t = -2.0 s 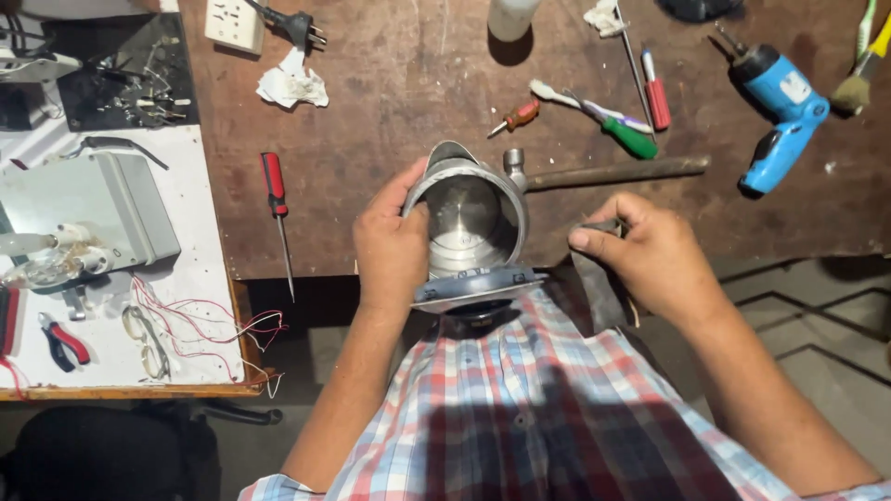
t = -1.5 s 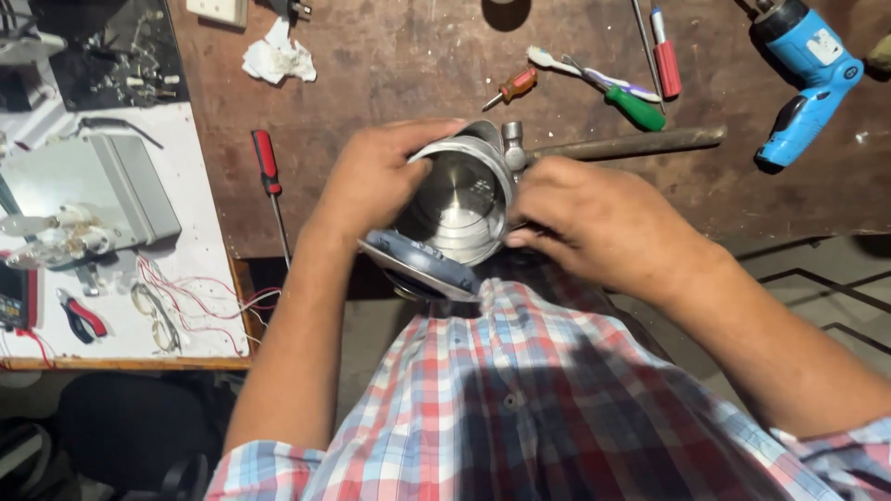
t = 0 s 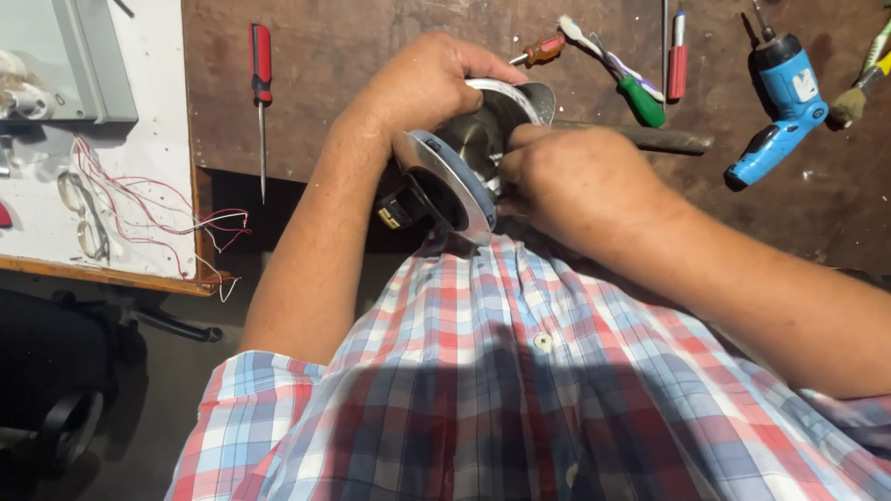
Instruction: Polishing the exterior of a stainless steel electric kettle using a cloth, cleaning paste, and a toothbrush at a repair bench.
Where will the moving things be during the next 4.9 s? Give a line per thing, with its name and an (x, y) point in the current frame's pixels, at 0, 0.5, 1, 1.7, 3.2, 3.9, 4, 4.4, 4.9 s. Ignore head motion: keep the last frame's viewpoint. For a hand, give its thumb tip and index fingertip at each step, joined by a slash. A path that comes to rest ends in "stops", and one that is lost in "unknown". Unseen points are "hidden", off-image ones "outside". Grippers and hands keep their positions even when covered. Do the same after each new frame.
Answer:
stainless steel electric kettle: (468, 156) (465, 156) (472, 157) (480, 164) (459, 135) (453, 136) stops
dark gray abrasive cloth: (504, 178) (511, 181) (518, 185) (525, 192) (779, 111) (767, 112) stops
left hand: (470, 108)/(525, 87) (470, 104)/(527, 86) (473, 109)/(529, 87) (479, 110)/(532, 88) (425, 66)/(412, 12) (428, 112)/(424, 97) (434, 117)/(418, 102) (447, 125)/(417, 119) (447, 110)/(418, 124)
right hand: (502, 213)/(516, 195) (488, 216)/(493, 208) (518, 205)/(523, 188) (528, 215)/(533, 198) (779, 113)/(841, 78) (463, 204)/(475, 65) (459, 202)/(471, 66) stops

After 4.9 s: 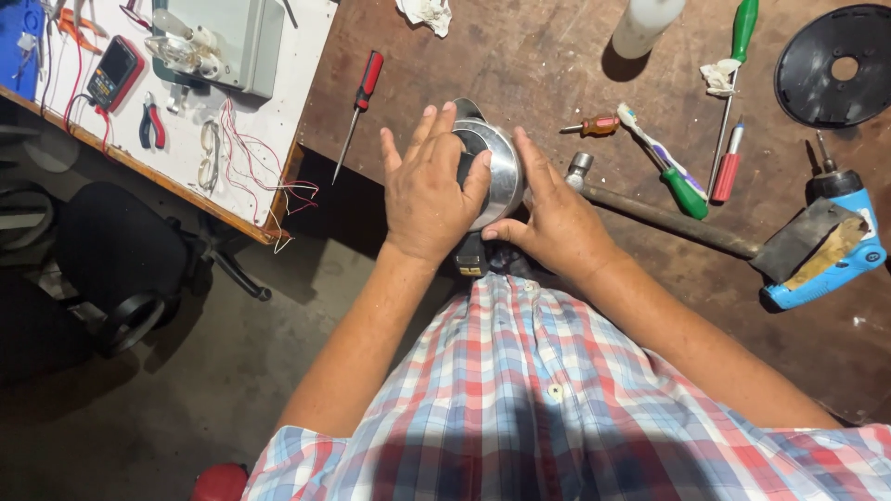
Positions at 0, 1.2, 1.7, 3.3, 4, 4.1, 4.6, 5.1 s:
stainless steel electric kettle: (482, 173) (462, 174) (478, 162) stops
translucent white squeeze bottle: (645, 25) (645, 25) (645, 25) outside (422, 156) (425, 159) stops
white and purple toothbrush: (659, 150) (659, 150) (659, 150) (646, 155) (554, 221) (543, 203) (532, 190) (523, 188)
left hand: (487, 155)/(463, 160) (426, 146)/(444, 117) (473, 222)/(428, 139) (543, 21)/outside (420, 205)/(420, 127) (423, 202)/(425, 129) (425, 203)/(422, 137) (425, 206)/(425, 129)
right hand: (481, 235)/(517, 129) (530, 152)/(517, 117) (558, 112)/(550, 92) (658, 172)/(674, 165) (568, 265)/(561, 238) (553, 245)/(546, 219) (547, 252)/(543, 214) (539, 242)/(539, 215)

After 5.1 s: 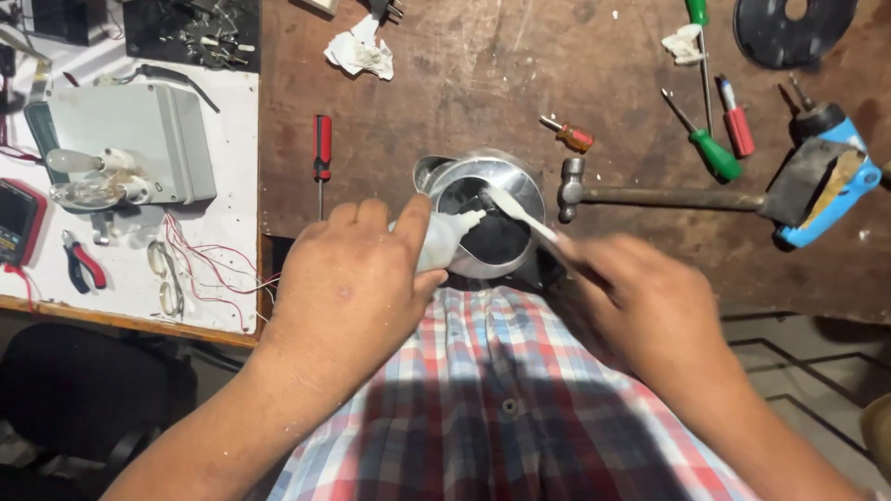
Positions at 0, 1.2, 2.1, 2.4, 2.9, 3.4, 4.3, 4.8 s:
translucent white squeeze bottle: (437, 239) (430, 294) (396, 275) (399, 266) (404, 259) (393, 272) (339, 169) (361, 158)
white and purple toothbrush: (530, 221) (565, 263) (488, 256) (468, 241) (457, 206) (455, 189) (508, 274) (483, 263)
left hand: (441, 282)/(416, 201) (447, 333)/(400, 253) (413, 314)/(368, 247) (412, 305)/(372, 238) (417, 296)/(374, 224) (409, 305)/(365, 236) (375, 182)/(324, 152) (386, 191)/(313, 150)
right hand: (571, 277)/(560, 248) (607, 287)/(596, 266) (544, 280)/(565, 278) (532, 262)/(538, 256) (516, 220)/(531, 226) (511, 163)/(493, 158) (569, 304)/(560, 275) (527, 295)/(536, 288)

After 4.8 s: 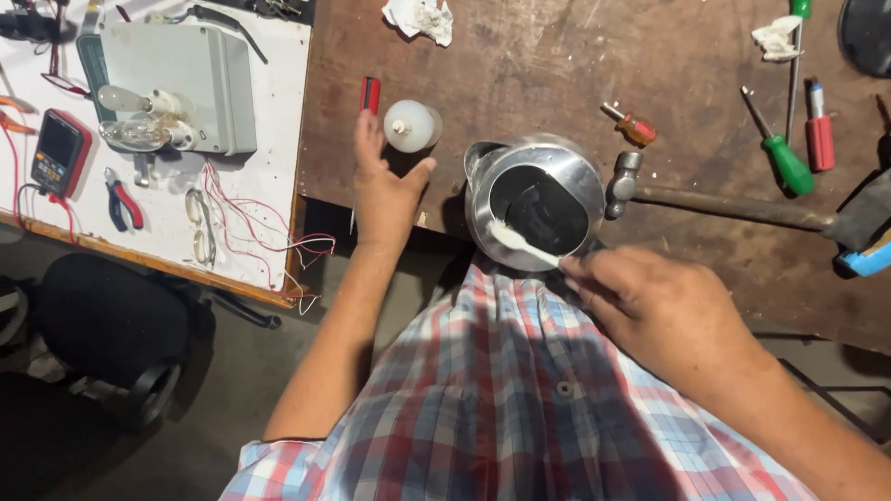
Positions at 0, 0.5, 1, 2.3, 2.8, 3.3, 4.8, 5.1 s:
stainless steel electric kettle: (536, 205) (542, 205) (546, 201) (553, 190) (540, 190) (548, 196) (551, 194) (561, 198)
white and purple toothbrush: (537, 252) (584, 275) (590, 260) (582, 196) (608, 200) (553, 242) (618, 277) (626, 246)
left hand: (433, 164)/(364, 112) (529, 273)/(508, 170) (531, 282)/(497, 161) (561, 271)/(500, 167) (549, 271)/(507, 167) (551, 280)/(496, 151) (516, 266)/(519, 136) (529, 276)/(523, 136)
right hand: (573, 290)/(583, 283) (631, 309)/(632, 298) (629, 291)/(633, 280) (622, 233)/(614, 221) (661, 243)/(692, 253) (608, 279)/(609, 272) (660, 306)/(657, 299) (642, 283)/(637, 263)

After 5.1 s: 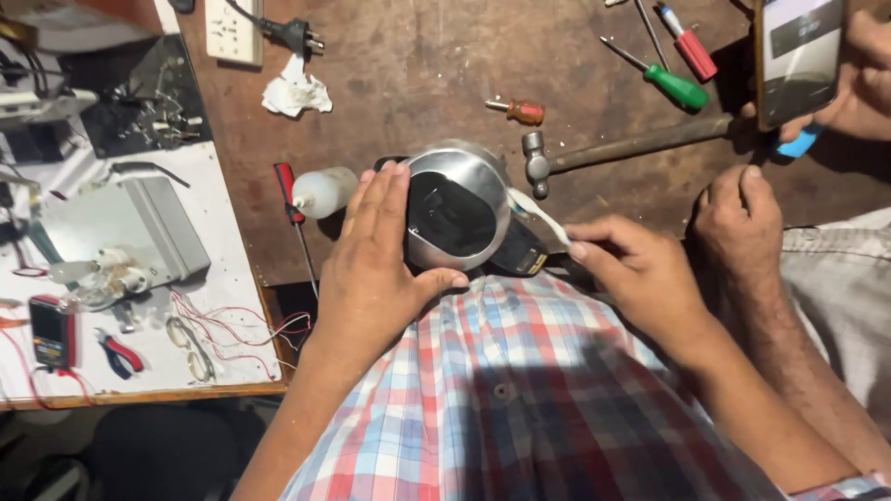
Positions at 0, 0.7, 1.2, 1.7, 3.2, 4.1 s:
white and purple toothbrush: (548, 221) (532, 234) (501, 207) (525, 264) (502, 180) (517, 202)
right hand: (575, 250)/(566, 232) (560, 265)/(547, 253) (531, 232)/(522, 217) (563, 281)/(552, 270) (540, 204)/(540, 204) (559, 236)/(550, 219)

